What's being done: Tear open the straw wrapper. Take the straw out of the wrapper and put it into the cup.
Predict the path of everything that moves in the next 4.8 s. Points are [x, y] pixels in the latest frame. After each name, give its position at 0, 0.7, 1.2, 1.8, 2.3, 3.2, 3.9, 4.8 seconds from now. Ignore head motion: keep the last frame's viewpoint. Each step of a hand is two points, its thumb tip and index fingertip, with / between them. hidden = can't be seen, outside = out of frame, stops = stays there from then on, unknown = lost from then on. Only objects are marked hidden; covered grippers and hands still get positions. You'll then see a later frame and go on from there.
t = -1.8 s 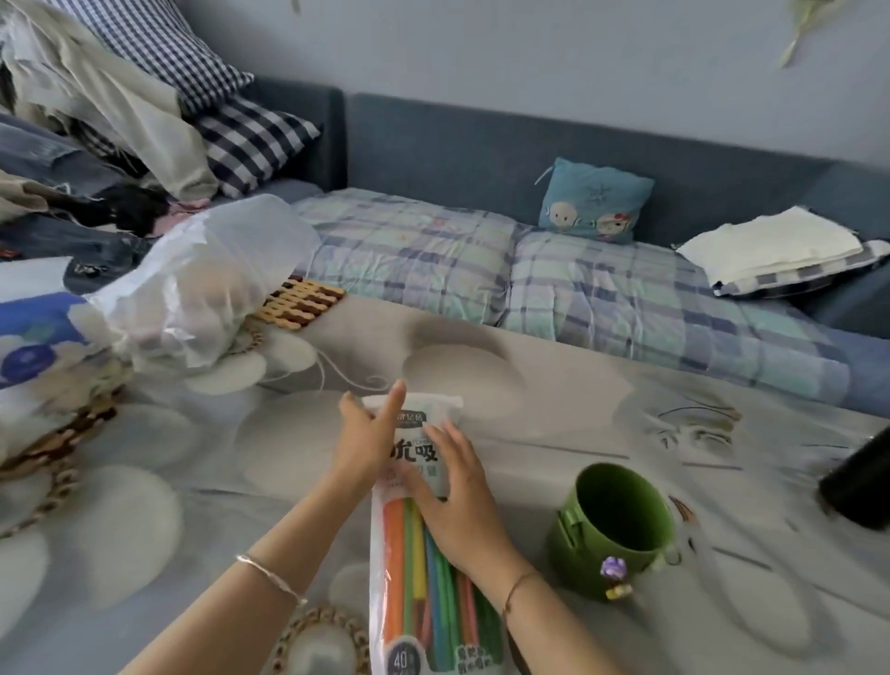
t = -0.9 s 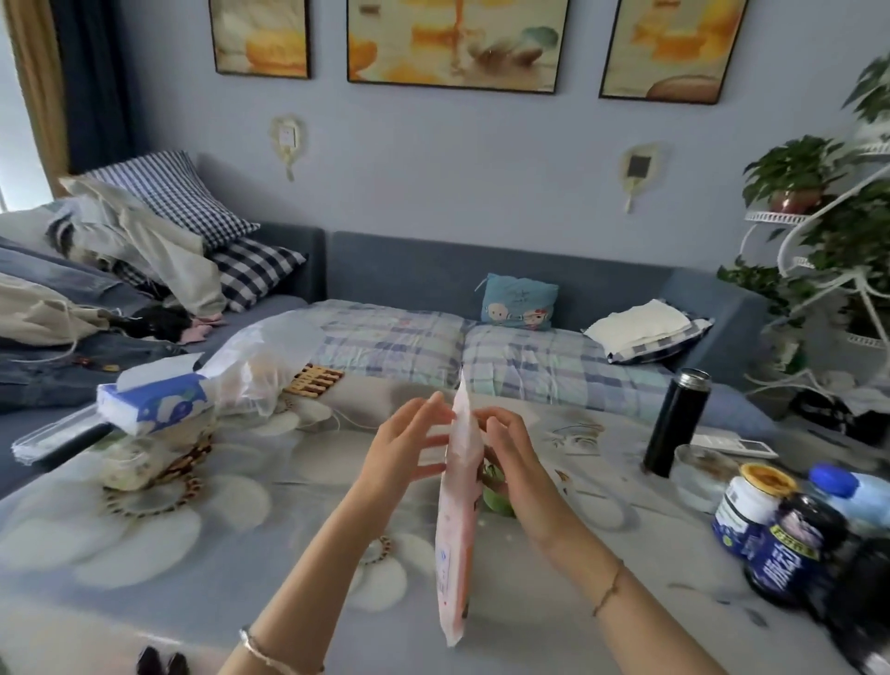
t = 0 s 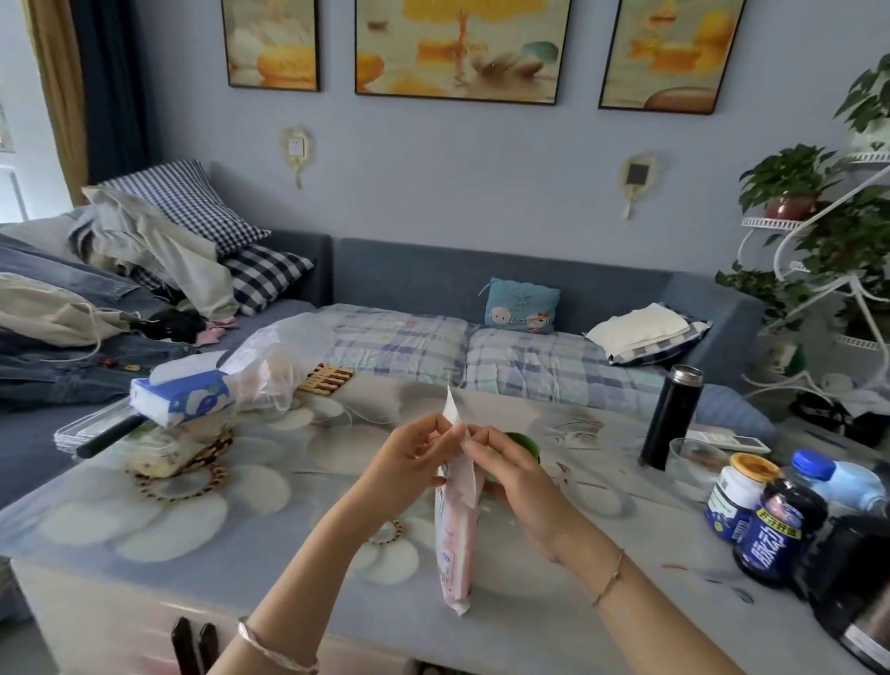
plastic straw package: [456, 512] [455, 518] [443, 525] [458, 410] [420, 403] [440, 378] [410, 430] [402, 430]
bunch of orange, yellow and pink straws: hidden hidden hidden hidden hidden hidden [498, 418] [559, 395]
left hand: [463, 426]/[460, 452] [456, 427]/[456, 453] [446, 418]/[448, 444] [421, 378]/[473, 433] [442, 378]/[468, 393] [521, 452]/[510, 426] [448, 416]/[463, 421] [445, 414]/[448, 416]
right hand: [463, 439]/[443, 444] [464, 437]/[442, 431] [483, 413]/[467, 423] [478, 343]/[476, 355] [502, 382]/[493, 376] [518, 442]/[497, 429] [543, 408]/[542, 416] [550, 383]/[537, 399]

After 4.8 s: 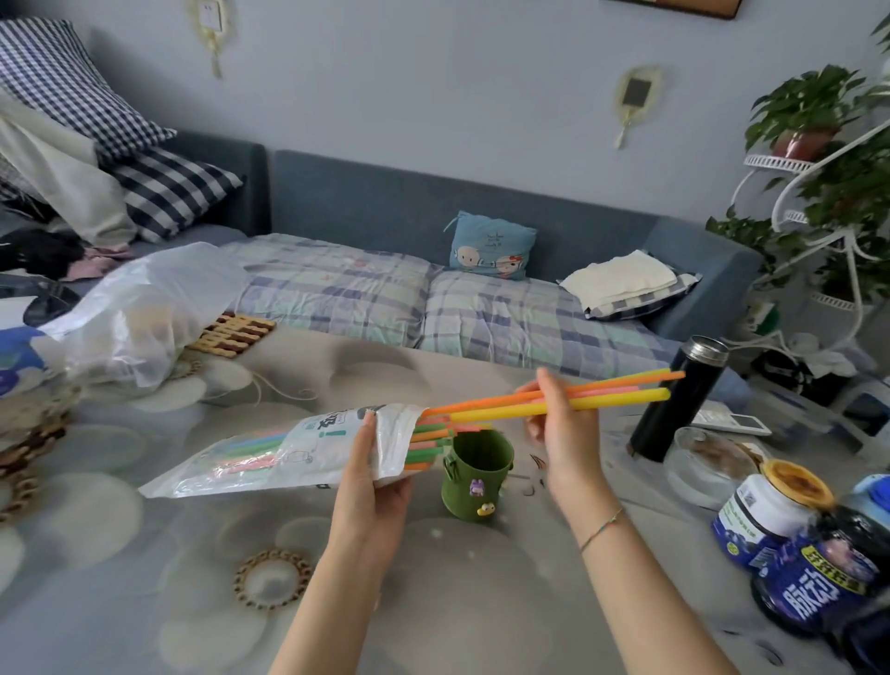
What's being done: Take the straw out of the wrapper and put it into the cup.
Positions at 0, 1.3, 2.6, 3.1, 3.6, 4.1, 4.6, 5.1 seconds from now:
plastic straw package: [295, 455] [290, 451] [295, 424] [267, 446] [275, 449] [294, 456] [264, 461] [258, 456]
bunch of orange, yellow and pink straws: [556, 398] [531, 410] stops
bunch of pink, green and yellow straws: hidden hidden hidden [457, 422] [515, 421] [568, 408] [648, 376] [544, 403]
left hand: [376, 415]/[384, 411] [375, 416]/[384, 415] [397, 418]/[406, 416] [372, 418]/[387, 411] [370, 419]/[384, 410] [391, 427]/[410, 421] [360, 423]/[367, 421] [356, 423]/[366, 419]
right hand: [539, 370]/[520, 397] [487, 428]/[497, 419] [457, 422]/[464, 435] [486, 388]/[490, 397] [487, 385]/[481, 406] [509, 375]/[505, 395] [608, 348]/[598, 371] [508, 394]/[524, 420]

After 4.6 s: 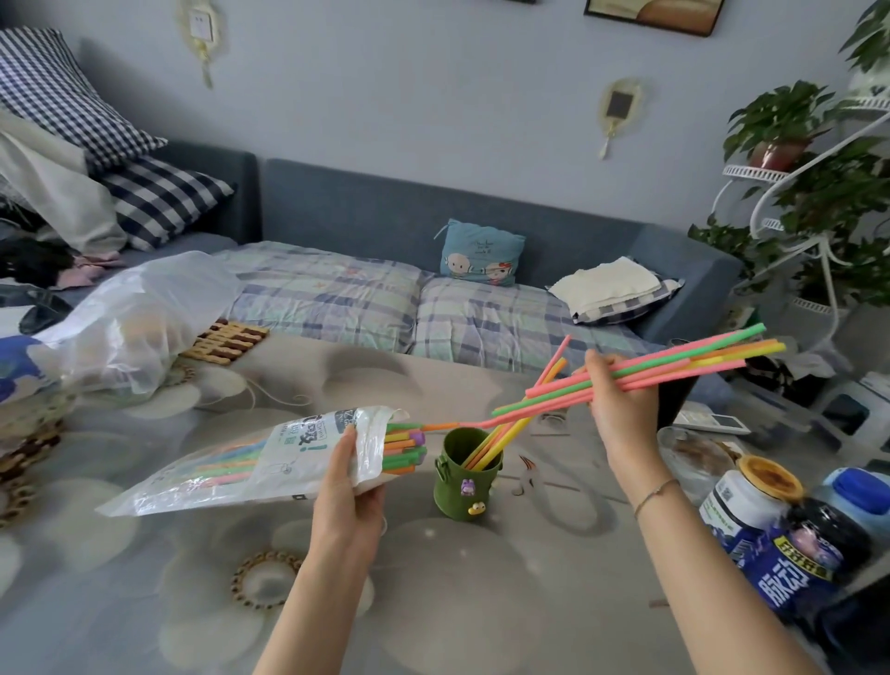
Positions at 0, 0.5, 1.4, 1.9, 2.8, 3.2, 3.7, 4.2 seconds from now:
plastic straw package: [261, 463] [255, 458] [276, 451] [298, 366] [300, 455] [292, 462] [264, 468] [269, 466]
bunch of pink, green and yellow straws: [626, 377] [530, 404] [525, 414] stops
bunch of purple, green and orange straws: hidden hidden hidden hidden [445, 452] [475, 440] [498, 405] [512, 409]
left hand: [354, 425]/[360, 424] [350, 425]/[359, 422] [377, 431]/[381, 429] [436, 442]/[427, 428] [397, 438]/[406, 435] [383, 435]/[396, 430] [353, 419]/[375, 407] [369, 428]/[380, 416]
right hand: [589, 351]/[580, 372] [496, 397]/[512, 421] [528, 429]/[529, 451] [482, 449]/[458, 441] [475, 430]/[468, 439] [516, 408]/[512, 423] [541, 362]/[527, 372] [495, 377]/[496, 382]

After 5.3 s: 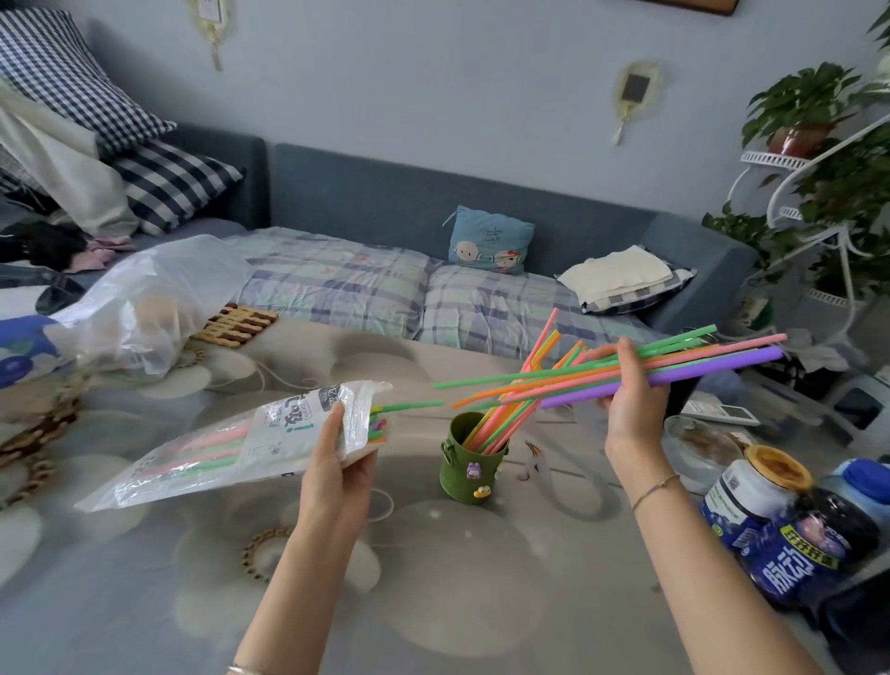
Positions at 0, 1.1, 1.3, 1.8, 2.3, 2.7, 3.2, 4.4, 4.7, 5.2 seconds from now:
plastic straw package: [243, 447] [258, 447] [259, 447] [262, 448] [267, 446] [271, 408] [318, 370] [256, 427] [264, 423] [246, 440]
bunch of purple, green and orange straws: [623, 369] [515, 381] stops
bunch of green, yellow and blue straws: hidden hidden hidden hidden hidden hidden hidden [456, 413] [499, 411] [579, 363]
left hand: [350, 403]/[360, 397] [356, 406]/[368, 400] [356, 406]/[369, 401] [360, 406]/[373, 403] [364, 408]/[374, 405] [404, 416]/[398, 410] [448, 432]/[435, 412] [362, 405]/[369, 401] [376, 412]/[377, 405] [359, 410]/[367, 408]
right hand: [621, 336]/[598, 357] [495, 370]/[517, 392] [513, 359]/[542, 345] [524, 366]/[563, 316] [532, 356]/[577, 310] [494, 440]/[478, 426] [502, 446]/[481, 442] [510, 376]/[494, 399] [491, 378]/[472, 400] [608, 323]/[586, 349]

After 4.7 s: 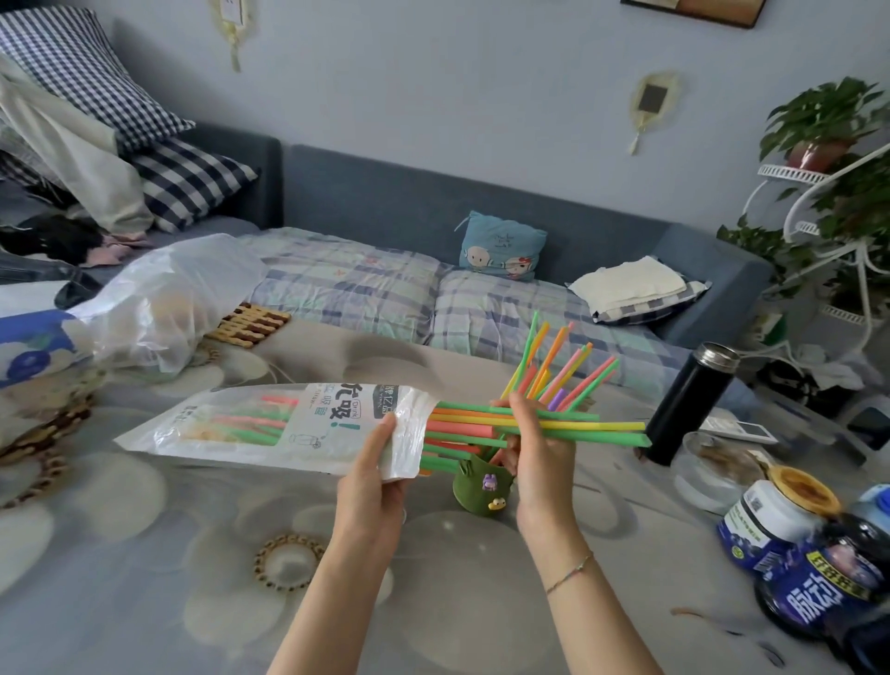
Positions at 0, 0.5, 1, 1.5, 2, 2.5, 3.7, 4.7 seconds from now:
plastic straw package: [282, 427] [263, 444] [265, 442] [247, 445] [243, 445] [253, 442] [277, 381] [244, 428]
bunch of green, yellow and blue straws: [521, 423] [606, 377] [680, 354] [553, 378] [528, 390] stops
bunch of red and pink straws: hidden hidden hidden hidden hidden hidden [405, 420] [467, 421]
left hand: [395, 420]/[395, 412] [378, 417]/[384, 415] [380, 420]/[380, 418] [366, 415]/[375, 409] [360, 415]/[371, 408] [368, 417]/[380, 409] [420, 429]/[400, 406] [370, 413]/[378, 407]
right hand: [515, 390]/[496, 411] [638, 337]/[615, 363] [715, 313]/[687, 335] [546, 335]/[558, 376] [521, 351]/[547, 338] [528, 355]/[553, 309] [484, 448]/[458, 455] [508, 399]/[508, 412]

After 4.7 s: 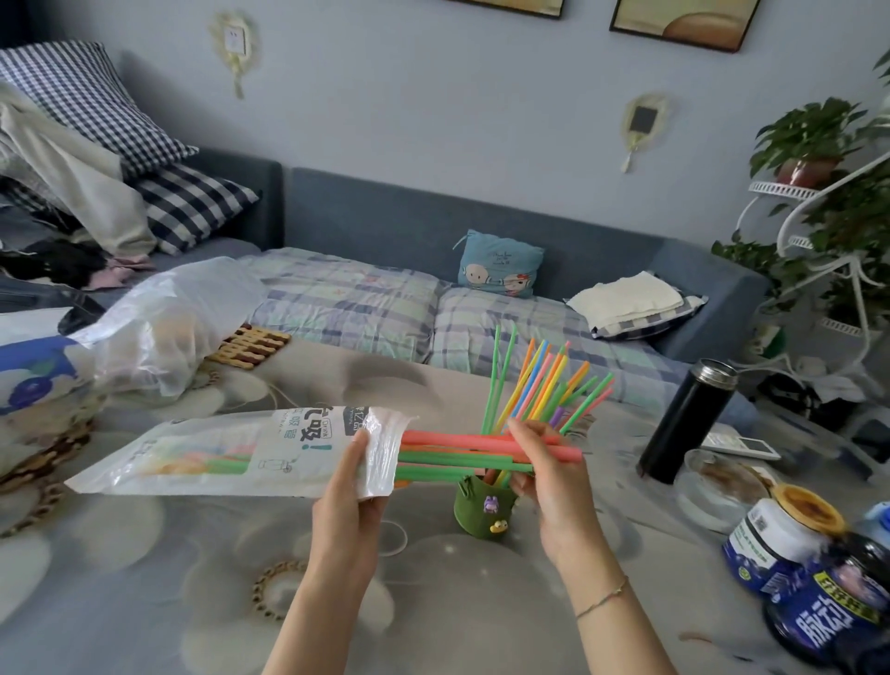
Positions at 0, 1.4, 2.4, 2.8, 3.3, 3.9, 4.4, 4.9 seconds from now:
plastic straw package: [243, 454] [245, 461] [245, 460] [249, 461] [264, 435] [270, 462] [277, 461] [283, 465]
bunch of red and pink straws: [466, 444] [557, 398] [512, 398] stops
bunch of green, purple and pink straws: hidden hidden hidden hidden [399, 470] [454, 477] [487, 471] [490, 445]
left hand: [369, 436]/[378, 430] [368, 443]/[376, 436] [370, 441]/[380, 436] [376, 443]/[383, 438] [399, 447]/[387, 437] [391, 452]/[396, 447] stops
right hand: [507, 421]/[507, 434] [571, 335]/[556, 381] [510, 360]/[545, 293] [533, 347]/[538, 319] [468, 456]/[453, 466] [494, 458]/[495, 466] [515, 444]/[501, 450] [515, 406]/[498, 428]

